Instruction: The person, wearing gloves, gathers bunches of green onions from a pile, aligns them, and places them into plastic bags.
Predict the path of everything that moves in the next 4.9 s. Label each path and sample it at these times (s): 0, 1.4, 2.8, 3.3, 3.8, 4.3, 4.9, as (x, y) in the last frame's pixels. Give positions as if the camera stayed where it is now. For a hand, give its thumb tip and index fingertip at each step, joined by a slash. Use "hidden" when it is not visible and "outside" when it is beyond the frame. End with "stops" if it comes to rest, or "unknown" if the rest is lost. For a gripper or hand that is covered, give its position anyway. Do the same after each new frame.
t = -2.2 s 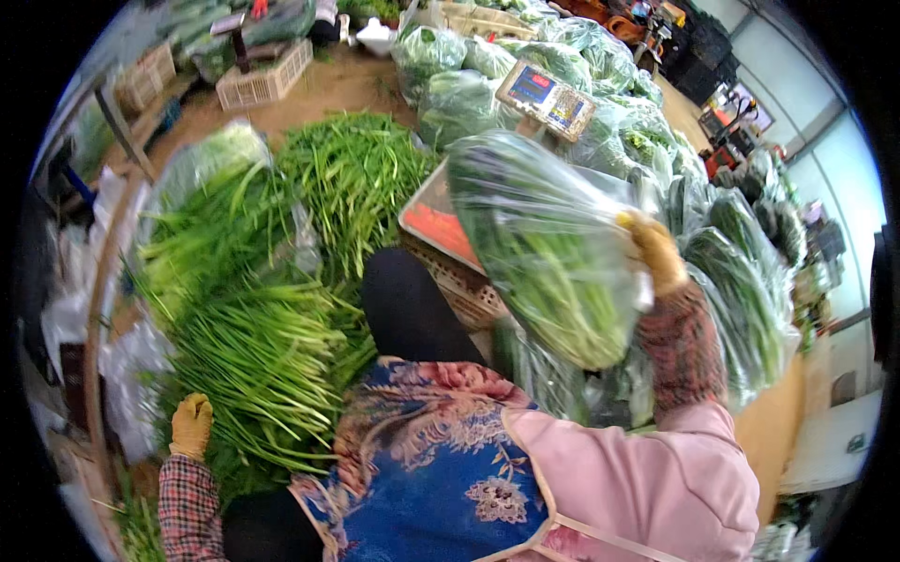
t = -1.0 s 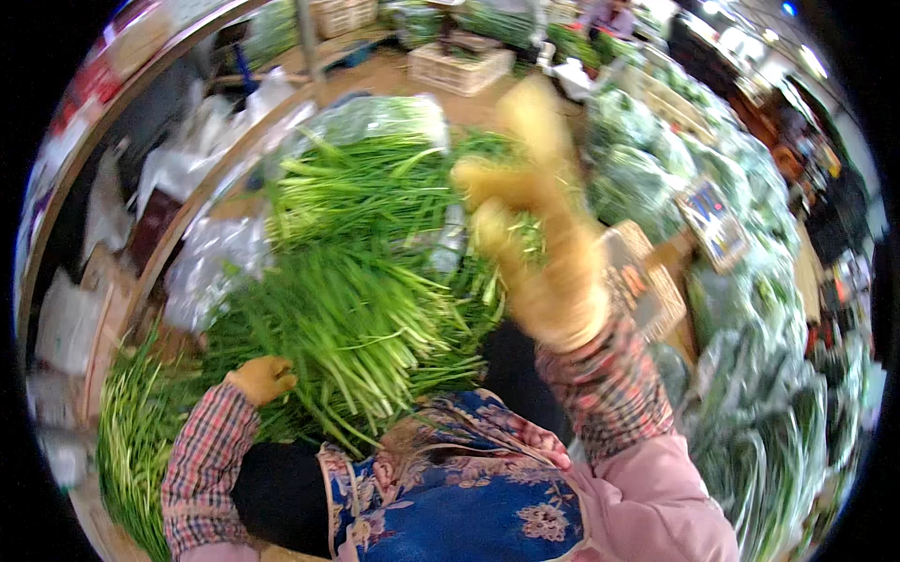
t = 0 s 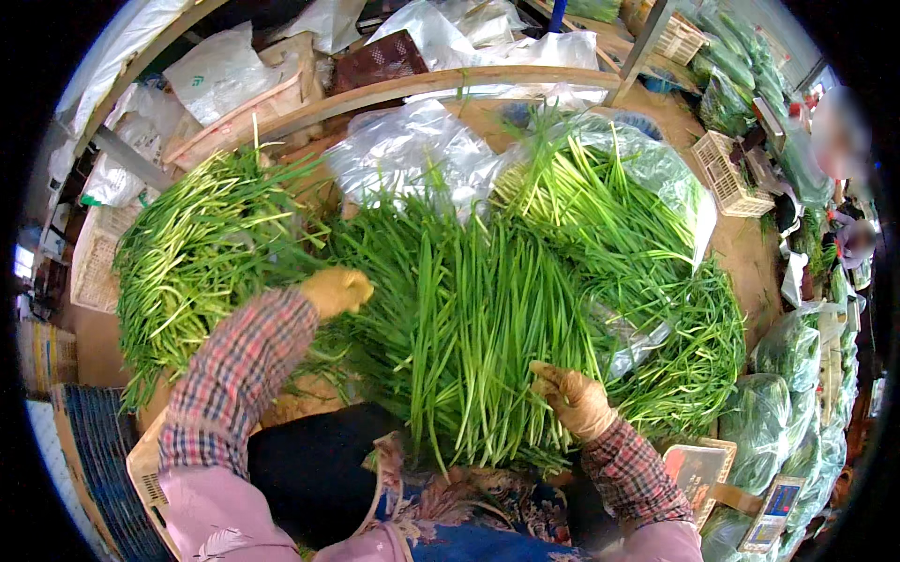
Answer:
clear plastic bag: hidden (410, 92) (465, 372) (506, 327) (608, 319) (575, 410) (611, 390)
bundle of clear plastic bags: (411, 157) outside (595, 60) (427, 167) stops
left hand: (370, 292)/(362, 299) outside (425, 417)/(406, 408) (451, 364)/(442, 327) (616, 403)/(625, 362) (587, 396)/(598, 371) (618, 389)/(583, 378)
right hand: (546, 391)/(539, 370) (570, 405)/(567, 389) outside (541, 263)/(560, 198) (585, 414)/(604, 364) (640, 401)/(625, 384) (626, 393)/(622, 380)

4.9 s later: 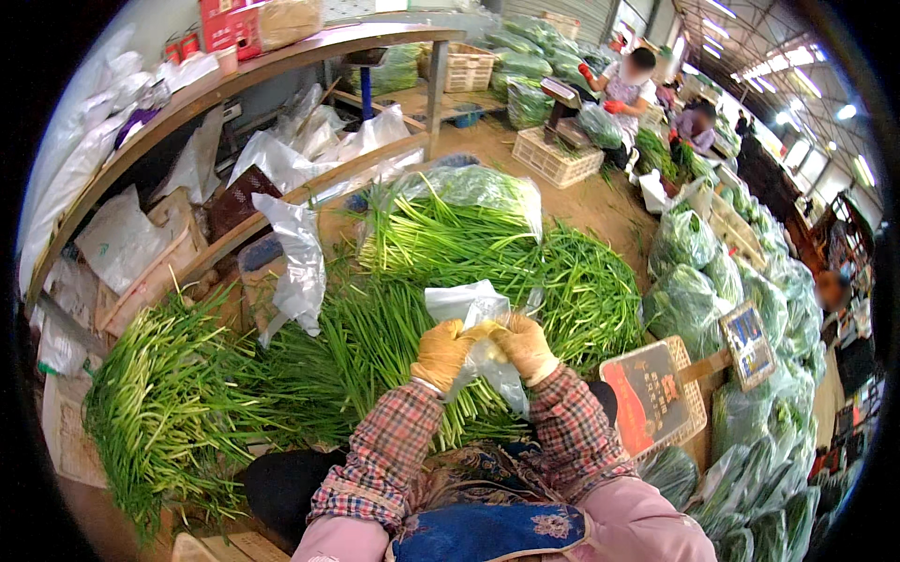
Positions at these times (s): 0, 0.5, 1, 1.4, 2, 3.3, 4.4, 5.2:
clear plastic bag: (481, 334) (442, 327) (476, 334) (507, 316) (476, 338) (472, 254) (382, 314) (675, 320)
left hand: (482, 328)/(459, 340) (407, 289)/(417, 308) (466, 310)/(456, 318) (416, 287)/(436, 300) (492, 310)/(465, 259) (322, 235)/(305, 220) (244, 232)/(292, 200) (525, 236)/(526, 226)
right hand: (491, 329)/(487, 325) (561, 296)/(586, 268) (503, 293)/(500, 294) (524, 316)/(526, 317) (534, 294)/(534, 267) (651, 220)/(650, 206) (529, 340)/(516, 335) (817, 375)/(814, 350)

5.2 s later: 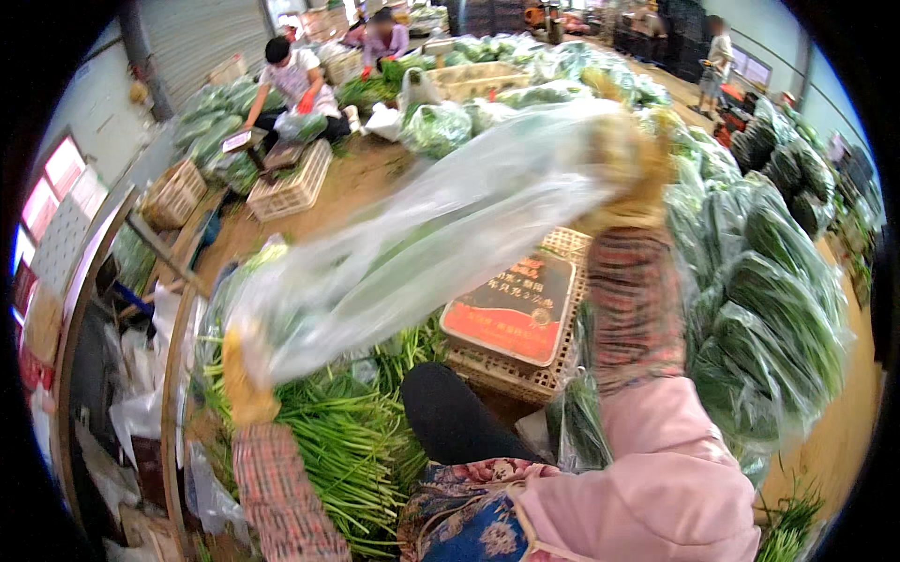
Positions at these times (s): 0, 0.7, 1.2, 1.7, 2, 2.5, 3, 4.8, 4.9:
clear plastic bag: (429, 239) (505, 293) stops
bunch of green onions: hidden hidden hidden (308, 496) (306, 527) (292, 537) (315, 522) (298, 525) (306, 523)
left hand: (236, 350)/(239, 332) (438, 358)/(425, 340) (414, 499)/(388, 481) (362, 511)/(354, 511) (350, 541)/(349, 547) (305, 542)/(313, 530) (344, 526)/(355, 515) (327, 520)/(341, 512) (335, 520)/(348, 512)
right hand: (620, 127)/(589, 107) (567, 378)/(574, 358) (344, 392)/(329, 372) (359, 473)/(367, 466) (360, 477)/(370, 465) (383, 510)/(395, 507) (371, 522)/(373, 528) (360, 513)/(365, 490) (364, 513)/(367, 489)

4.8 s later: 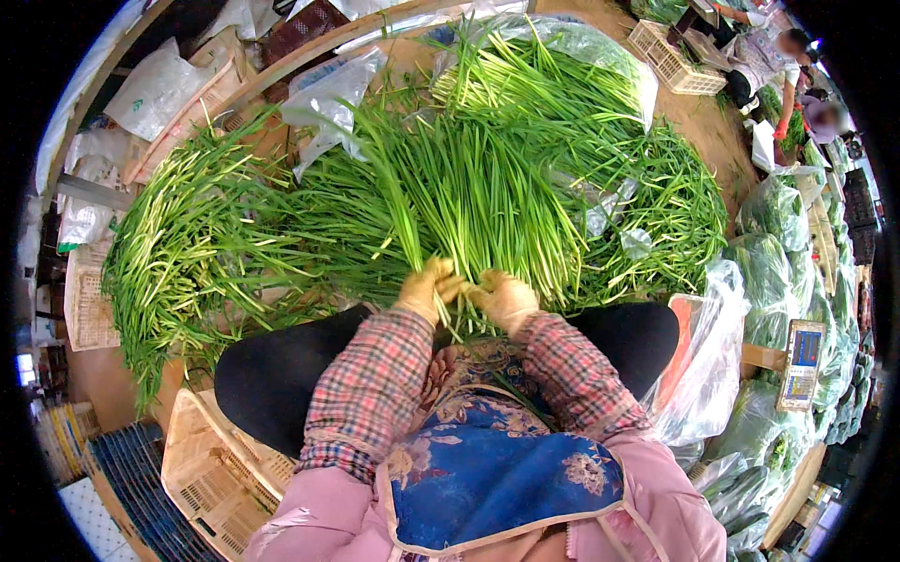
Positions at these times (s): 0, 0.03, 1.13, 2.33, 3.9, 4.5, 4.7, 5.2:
bunch of green onions: (404, 218) (409, 225) (373, 182) (429, 220) (463, 213) (387, 170) (410, 189) (453, 193)
left hand: (434, 253)/(448, 262) (437, 260)/(449, 269) (425, 232)/(418, 230) (446, 269)/(455, 269) (490, 272)/(496, 277) (427, 228)/(437, 217) (446, 236)/(458, 231) (493, 258)/(501, 252)
right hand: (467, 291)/(489, 281) (466, 294)/(490, 282) (497, 287)/(510, 285) (673, 235)/(683, 219) (489, 299)/(485, 284) (598, 225)/(598, 218) (604, 231)/(593, 230) (565, 233)/(551, 226)

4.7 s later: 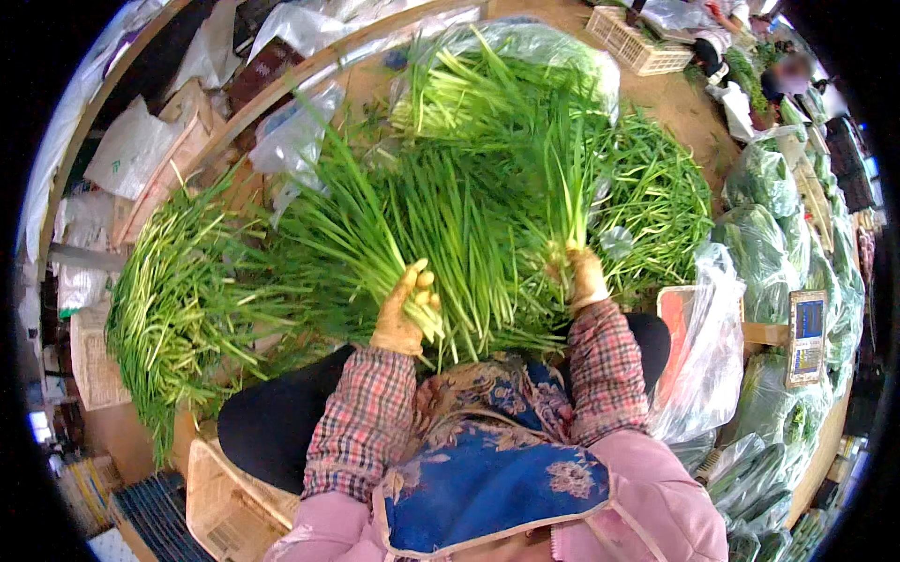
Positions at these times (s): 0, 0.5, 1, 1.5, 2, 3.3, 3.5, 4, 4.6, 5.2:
bunch of green onions: (366, 232) (408, 227) (427, 230) (457, 225) (472, 219) (500, 241) (481, 248) (396, 219) (497, 248) (762, 280)
left hand: (408, 273)/(420, 265) (456, 288)/(468, 277) (461, 288)/(467, 277) (488, 311)/(479, 282) (470, 325)/(474, 307) (470, 357)/(480, 341) (466, 349)/(479, 338) (405, 288)/(431, 272) (494, 343)/(526, 370) (545, 274)/(548, 276)
right hand: (572, 237)/(562, 236) (527, 250)/(514, 243) (508, 271)/(499, 259) (478, 280)/(468, 262) (599, 171)/(597, 153) (581, 171)/(574, 152) (575, 175)/(573, 164) (545, 226)/(534, 236) (482, 330)/(440, 318) (727, 284)/(722, 278)

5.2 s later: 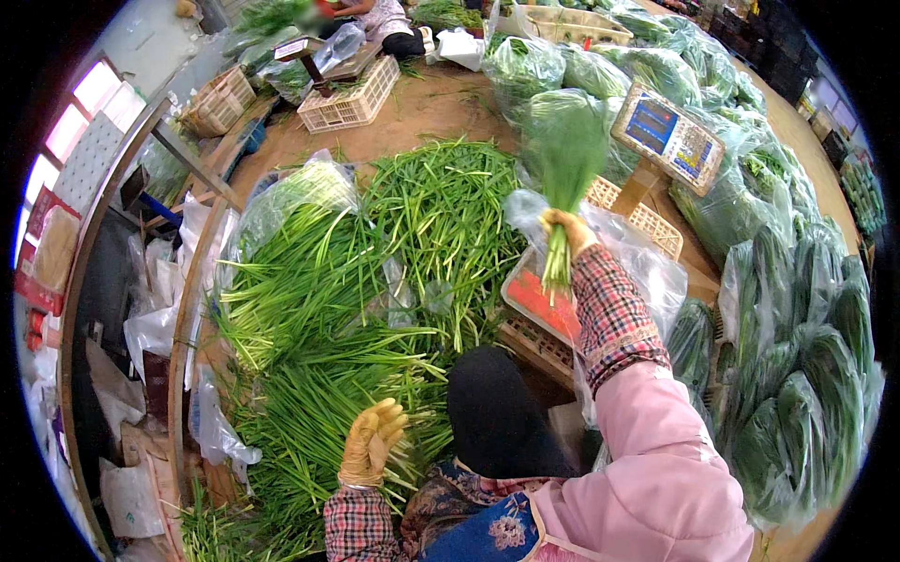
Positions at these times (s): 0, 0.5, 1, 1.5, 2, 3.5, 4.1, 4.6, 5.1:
clear plastic bag: (626, 274) (626, 274) (498, 277) (510, 291) (517, 289) (577, 269) stops
bunch of green onions: (567, 169) (571, 207) (581, 147) (424, 387) (404, 385) (611, 279) stops
bunch of green onions: hidden hidden hidden hidden hidden (303, 473) (311, 458) (357, 331) hidden
left hand: (370, 416)/(387, 403) (431, 339)/(402, 308) (452, 275)/(451, 267) (432, 314)/(442, 312) (423, 320)/(429, 319) (344, 487)/(343, 485) (359, 476)/(371, 463) (332, 426)/(346, 419) (346, 415)/(338, 411)
right hand: (549, 210)/(543, 210) (568, 261)/(557, 265) (570, 270)/(565, 244) (475, 348)/(460, 336) (472, 329)/(463, 318) (368, 404)/(365, 388) (376, 483)/(364, 468) (398, 323)/(400, 313) (351, 373)/(364, 341)

